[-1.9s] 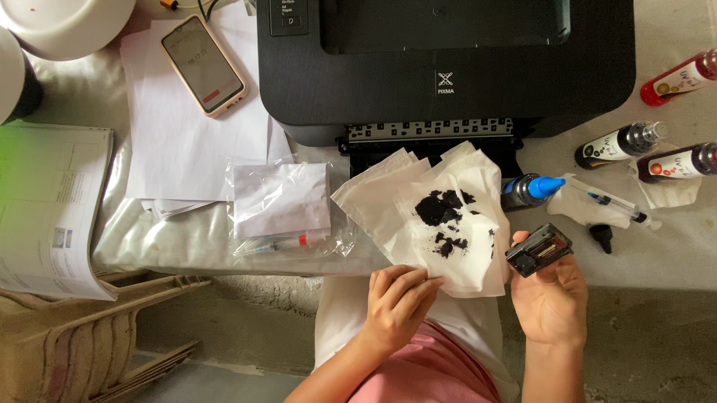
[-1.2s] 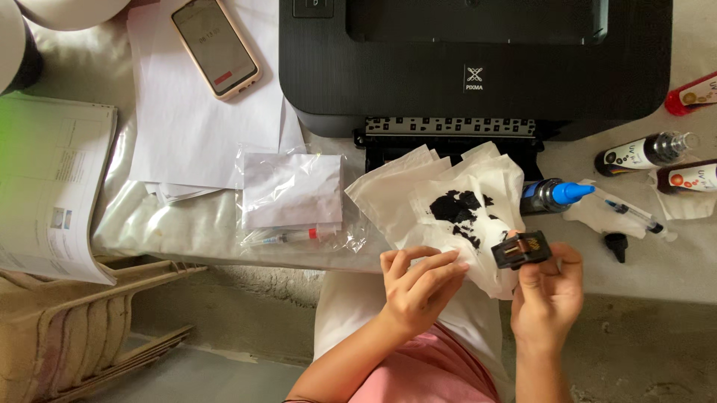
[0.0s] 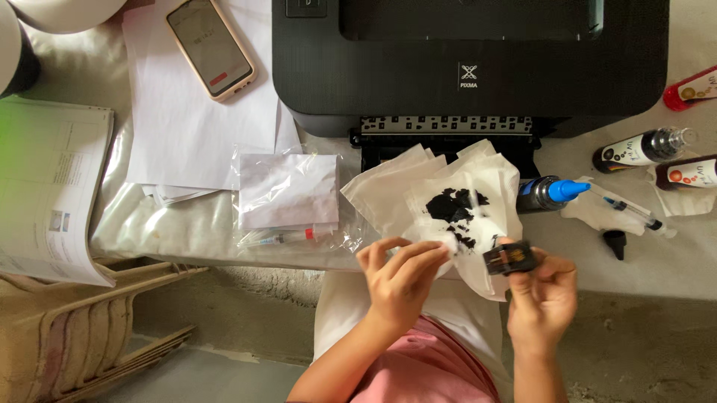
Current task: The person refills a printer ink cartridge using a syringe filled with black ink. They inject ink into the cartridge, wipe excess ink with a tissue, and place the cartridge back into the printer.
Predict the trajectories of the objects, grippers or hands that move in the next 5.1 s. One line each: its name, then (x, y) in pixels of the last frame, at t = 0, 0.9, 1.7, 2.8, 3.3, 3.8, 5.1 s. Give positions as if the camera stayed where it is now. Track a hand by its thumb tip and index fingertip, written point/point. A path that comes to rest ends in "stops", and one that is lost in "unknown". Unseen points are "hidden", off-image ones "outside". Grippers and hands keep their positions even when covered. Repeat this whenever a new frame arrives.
black ink cartridge: (510, 259) (535, 241) (517, 236) (541, 245) (489, 246) (467, 242) (543, 240)
ink-stained white tissues: (444, 217) (457, 220) (470, 212) (445, 227) stops
left hand: (443, 258)/(439, 250) (401, 207)/(387, 201) (482, 265)/(488, 242) (372, 281)/(347, 245) (414, 299)/(400, 279) (417, 290)/(406, 276) (424, 291)/(417, 286)
right hand: (518, 276)/(540, 271) (544, 258)/(558, 260) (518, 255)/(539, 260) (551, 260)/(551, 243) (492, 263)/(504, 232) (475, 260)/(478, 226) (560, 255)/(546, 228)

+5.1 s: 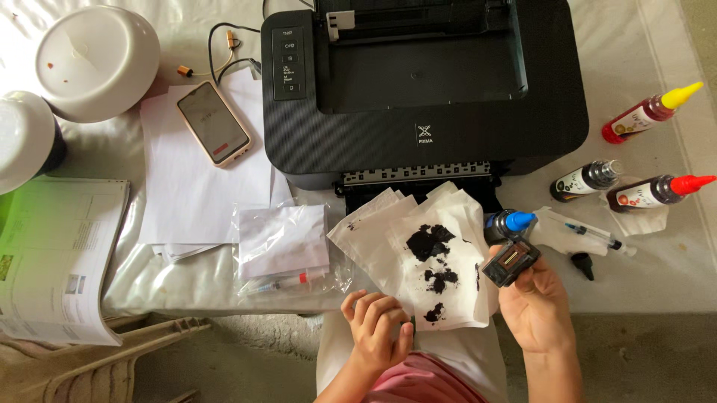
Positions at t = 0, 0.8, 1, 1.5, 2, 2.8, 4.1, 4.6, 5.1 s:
black ink cartridge: (510, 261) (466, 248) (468, 247) (468, 250) (460, 254) (458, 244) (443, 270) (450, 270) (487, 257)
left hand: (409, 318)/(402, 313) (380, 277)/(366, 247) (412, 237)/(402, 202) (418, 179)/(416, 184) (421, 174)/(420, 170) (424, 170)/(422, 169) (413, 161)/(414, 164) stops
right hand: (526, 273)/(512, 250) (455, 262)/(485, 247) (454, 263)/(484, 247) (457, 259)/(484, 247) (453, 273)/(475, 256) (469, 267)/(496, 259) (447, 290)/(451, 264) (451, 292)/(461, 264) (495, 281)/(530, 253)

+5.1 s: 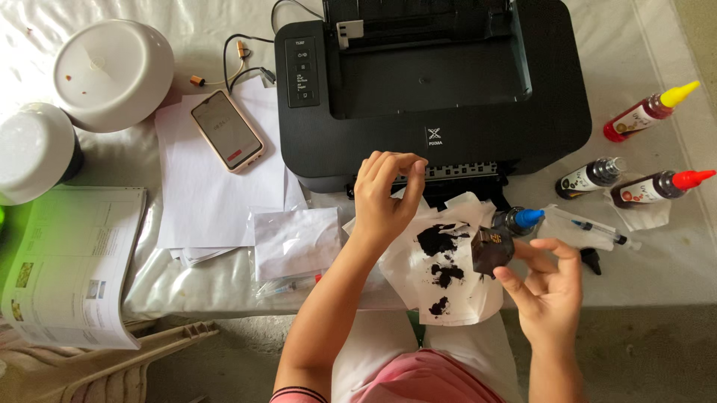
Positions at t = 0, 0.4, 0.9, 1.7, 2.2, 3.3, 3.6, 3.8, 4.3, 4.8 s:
black ink cartridge: (492, 250) (490, 256) (444, 268) (490, 254) (510, 261) (449, 262) (452, 262) (471, 254) (527, 246) (538, 256)
left hand: (421, 162)/(419, 165) (419, 160)/(419, 165) (420, 162)/(418, 163) (420, 160)/(421, 164) (420, 162)/(419, 164) (399, 155)/(394, 139) (399, 155)/(395, 140) stops
right hand: (501, 272)/(532, 244) (498, 271)/(518, 241) (450, 286)/(453, 246) (501, 270)/(518, 238) (525, 277)/(524, 241) (451, 282)/(456, 241) (456, 282)/(466, 245) (482, 271)/(505, 234) (536, 263)/(531, 225) (545, 275)/(527, 232)

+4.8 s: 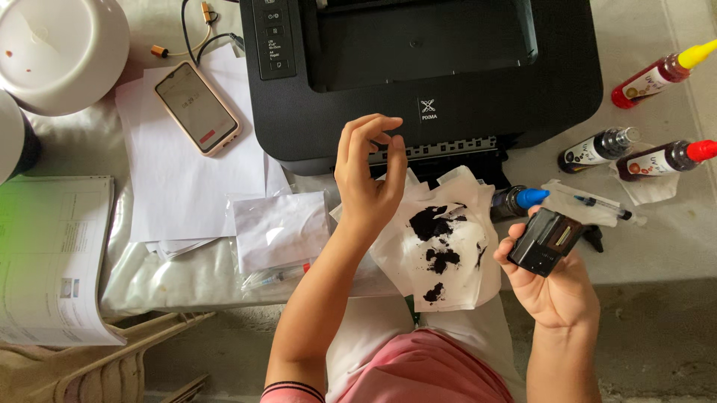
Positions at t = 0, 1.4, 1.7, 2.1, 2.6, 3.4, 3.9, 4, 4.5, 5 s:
black ink cartridge: (544, 241) (479, 228) (476, 233) (467, 212) (468, 217) (473, 230) (471, 234) (474, 233) (482, 235) (460, 243)
ink bottle with blue cap: (514, 201) (514, 201) (514, 201) (514, 201) (537, 185) stops
left hand: (397, 138)/(392, 122) (464, 251)/(476, 209) (459, 252)/(471, 215) (450, 230)/(459, 192) (444, 234)/(458, 196) (454, 250)/(473, 211) (456, 256)/(472, 218) (458, 256)/(471, 217) (476, 254)/(486, 214) (468, 193)/(466, 172)
right hand: (552, 261)/(533, 213) (474, 243)/(501, 198) (473, 250)/(500, 203) (507, 226)/(556, 184) (524, 201)/(558, 185) (494, 251)/(490, 253) (490, 250)/(478, 226) (491, 255)/(492, 216) (489, 260)/(508, 229) (473, 261)/(467, 231)

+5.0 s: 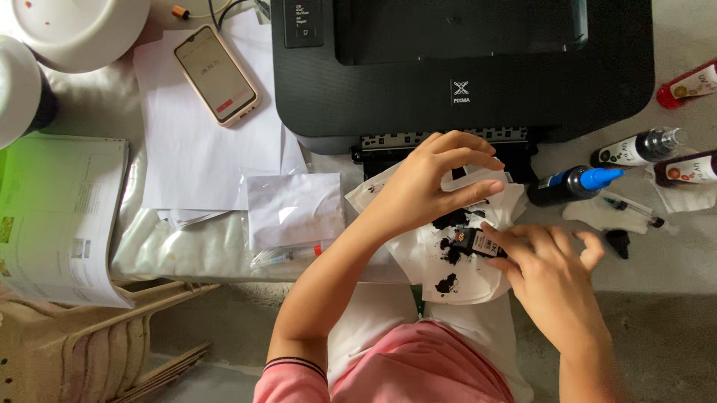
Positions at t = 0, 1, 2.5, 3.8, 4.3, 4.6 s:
black ink cartridge: (479, 242) (554, 224) (492, 124) (495, 110) stops
left hand: (498, 190)/(498, 168) (449, 183)/(440, 153) (416, 255)/(413, 246) (410, 252)/(406, 241) stops
right hand: (491, 262)/(488, 230) (565, 254)/(548, 243) (474, 127)/(506, 139) (523, 108)/(509, 93) (519, 102)/(509, 87) (524, 113)/(509, 94)

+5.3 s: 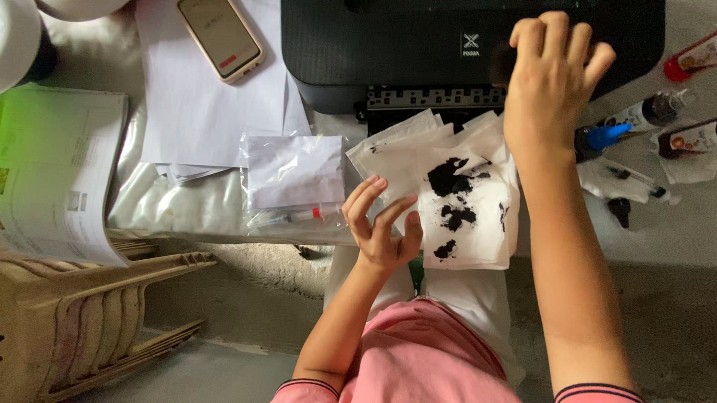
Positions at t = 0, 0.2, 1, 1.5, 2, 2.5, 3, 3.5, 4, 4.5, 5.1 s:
left hand: (412, 208)/(409, 197) (411, 207)/(409, 196) (408, 205)/(406, 194) (410, 206)/(406, 195) (468, 123)/(458, 86) (474, 52)/(468, 57) (472, 48)/(465, 60) (465, 44)/(478, 41) (458, 74)/(465, 61) stops
right hand: (538, 60)/(523, 52) (543, 67)/(523, 50) (470, 97)/(512, 54) (517, 55)/(514, 59) (532, 55)/(525, 41) (531, 69)/(525, 47) (533, 69)/(526, 45) (535, 55)/(525, 44) (498, 89)/(523, 104) (483, 84)/(508, 99) (514, 81)/(521, 105)

